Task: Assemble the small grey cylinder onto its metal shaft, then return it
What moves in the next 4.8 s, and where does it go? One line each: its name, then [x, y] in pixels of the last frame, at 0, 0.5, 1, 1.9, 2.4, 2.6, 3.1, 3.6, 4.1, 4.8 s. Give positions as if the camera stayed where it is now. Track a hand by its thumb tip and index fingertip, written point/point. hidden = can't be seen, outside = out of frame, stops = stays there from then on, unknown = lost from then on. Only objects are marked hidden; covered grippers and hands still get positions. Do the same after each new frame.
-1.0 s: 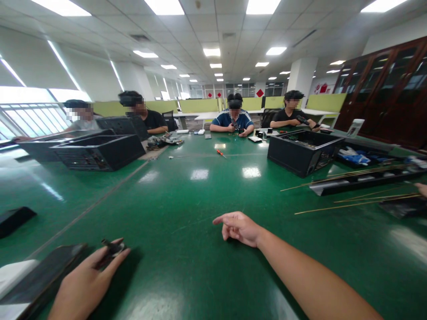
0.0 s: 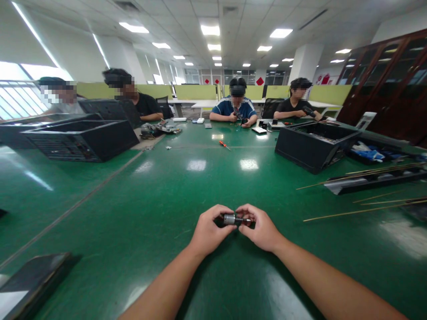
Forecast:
small grey cylinder with metal shaft: [232, 219] [232, 218] [232, 219] [232, 219] [232, 218] [231, 218] [230, 217] [229, 216] [228, 214] [225, 212]
left hand: [234, 225]/[233, 216] [237, 226]/[233, 216] [238, 227]/[234, 215] [237, 226]/[233, 214] [236, 225]/[232, 214] [236, 225]/[232, 213] [235, 224]/[231, 212] [233, 222]/[230, 211] [232, 220]/[229, 210] [229, 218]/[227, 207]
right hand: [242, 228]/[236, 215] [242, 226]/[237, 215] [239, 224]/[237, 220] [240, 223]/[238, 220] [241, 222]/[240, 220] [241, 222]/[240, 220] [241, 222]/[241, 220] [242, 223]/[242, 218] stops

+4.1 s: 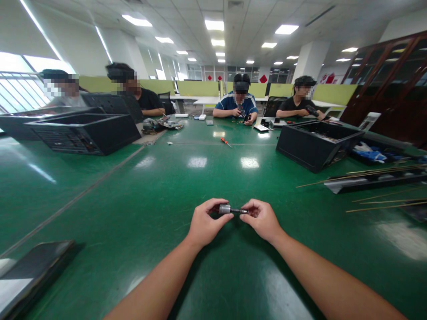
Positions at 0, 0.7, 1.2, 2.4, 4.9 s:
small grey cylinder with metal shaft: [227, 209] [224, 207] [209, 194] hidden [81, 273]
left hand: [231, 215]/[228, 205] [228, 213]/[227, 202] [216, 198]/[211, 191] [166, 253]/[163, 232] [93, 275]/[83, 275]
right hand: [240, 217]/[242, 213] [241, 215]/[243, 214] [240, 215]/[243, 214] [237, 221]/[230, 225] [241, 224]/[231, 224]

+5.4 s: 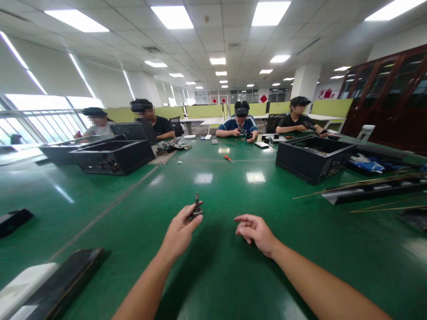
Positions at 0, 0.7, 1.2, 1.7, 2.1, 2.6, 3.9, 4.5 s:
small grey cylinder with metal shaft: [197, 210] [228, 220] [231, 221] [231, 221] [231, 221] [230, 221] [227, 216] [224, 213]
left hand: [202, 214]/[203, 203] [229, 224]/[232, 218] [229, 226]/[233, 218] [229, 227]/[234, 218] [229, 227]/[233, 217] [228, 225]/[233, 216] [226, 221]/[229, 212] [225, 218]/[226, 210]
right hand: [238, 228]/[234, 220] [235, 230]/[234, 220] [236, 226]/[234, 222] [237, 225]/[235, 223] [237, 224]/[236, 224] [238, 225]/[238, 222] [241, 215]/[241, 217] [249, 206]/[248, 216]

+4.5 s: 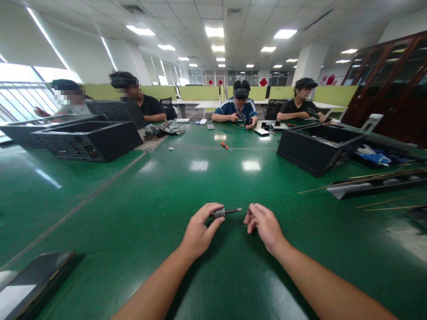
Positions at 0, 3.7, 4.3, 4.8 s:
small grey cylinder with metal shaft: [222, 212] [114, 260] [230, 223] [231, 224]
left hand: [222, 218]/[223, 208] [128, 268]/[125, 254] [233, 230]/[233, 219] [234, 230]/[235, 220]
right hand: [250, 205]/[248, 215] [229, 254]/[219, 257] [242, 233]/[239, 210] [239, 231]/[235, 222]

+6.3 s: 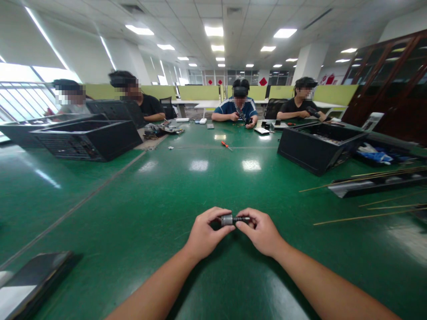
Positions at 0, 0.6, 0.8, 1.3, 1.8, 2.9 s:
right hand: [239, 225]/[236, 221] [239, 224]/[237, 220] [238, 223]/[237, 220] [239, 222]/[238, 220] [240, 219]/[239, 219] [242, 214]/[243, 217]

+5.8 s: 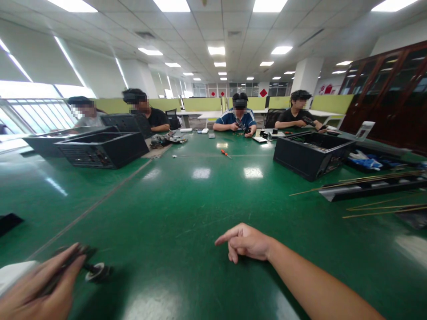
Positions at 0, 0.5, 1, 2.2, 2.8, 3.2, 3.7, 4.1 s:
right hand: [226, 245]/[215, 246] [225, 246]/[214, 247] [224, 239]/[217, 225] [230, 230]/[228, 221] [230, 228]/[228, 225] stops

